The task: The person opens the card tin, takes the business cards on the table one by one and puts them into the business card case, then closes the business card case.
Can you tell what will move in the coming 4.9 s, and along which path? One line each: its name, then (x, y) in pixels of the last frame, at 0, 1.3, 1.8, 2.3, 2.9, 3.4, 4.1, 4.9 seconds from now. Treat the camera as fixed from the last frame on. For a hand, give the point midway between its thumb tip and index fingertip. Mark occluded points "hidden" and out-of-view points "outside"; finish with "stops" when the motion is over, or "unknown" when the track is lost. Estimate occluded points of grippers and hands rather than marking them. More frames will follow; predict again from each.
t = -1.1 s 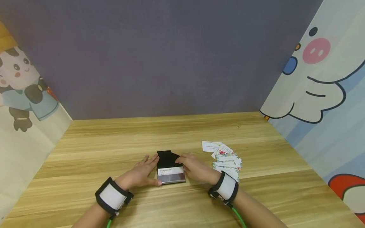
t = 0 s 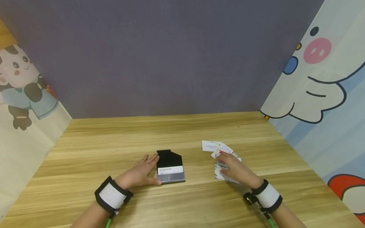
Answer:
white business card with green leaf border: (224, 174) (220, 166) (207, 161) (195, 160) (179, 160) (170, 162) (169, 168) (170, 170)
right hand: (221, 167) (222, 161) (208, 155) (198, 154) (181, 154) (173, 157) (172, 165) (178, 166)

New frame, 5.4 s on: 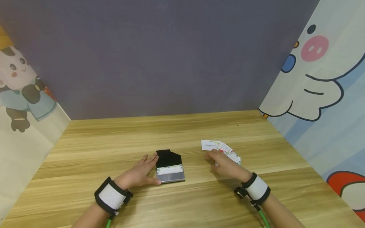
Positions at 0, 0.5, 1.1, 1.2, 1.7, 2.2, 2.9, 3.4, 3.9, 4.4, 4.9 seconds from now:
white business card with green leaf border: (226, 167) (225, 167) (226, 167) (225, 167) (220, 163) (206, 160) (184, 159) (172, 161) (169, 165) (169, 168) (170, 170)
right hand: (209, 164) (224, 166) (228, 169) (228, 169) (224, 160) (211, 154) (188, 155) (177, 156) (173, 159) (174, 166) (180, 163)

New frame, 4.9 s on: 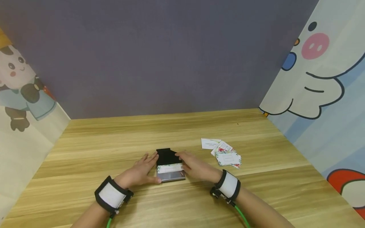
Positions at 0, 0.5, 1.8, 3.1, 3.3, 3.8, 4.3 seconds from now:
white business card with green leaf border: (229, 159) hidden (226, 159) (186, 159) (181, 158) (168, 161) (168, 165)
right hand: (180, 162) (209, 158) (230, 162) (189, 153) (184, 153) (171, 155) (170, 161)

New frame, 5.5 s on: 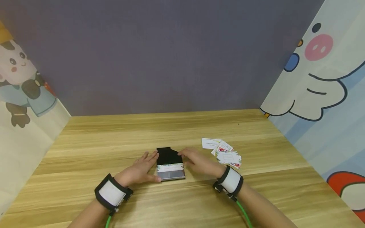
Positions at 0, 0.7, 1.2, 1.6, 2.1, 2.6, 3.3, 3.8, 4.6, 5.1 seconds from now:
white business card with green leaf border: (229, 158) (225, 157) (226, 157) (226, 157) (224, 154) (205, 153) (180, 156) (169, 161) (169, 165) (169, 166)
right hand: (184, 160) (221, 157) (227, 158) (227, 156) (225, 151) (206, 149) (181, 152) (171, 157) (171, 163) (172, 166)

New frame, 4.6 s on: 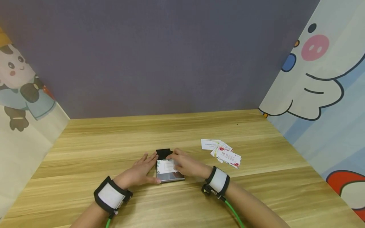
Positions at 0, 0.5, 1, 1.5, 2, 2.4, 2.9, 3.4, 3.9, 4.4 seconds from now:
business card with red flowers: (229, 157) (229, 157) (229, 157) (229, 157) (228, 156) (227, 155) (228, 155) (227, 155) (226, 155) (219, 154)
right hand: (171, 164) (172, 167) (172, 168) (185, 160) (212, 155) (226, 155) (231, 156) (231, 156) (231, 153) (224, 151)

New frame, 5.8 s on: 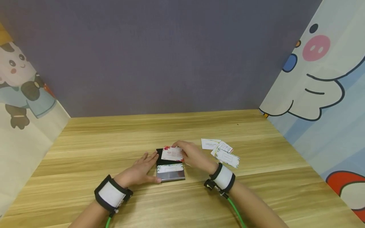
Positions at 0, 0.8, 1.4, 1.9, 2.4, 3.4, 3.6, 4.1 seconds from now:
business card with red flowers: (173, 154) (169, 160) (169, 165) (168, 168) stops
right hand: (179, 151) (173, 157) (173, 161) (174, 167) (174, 167) (202, 158) (208, 157) (226, 155)

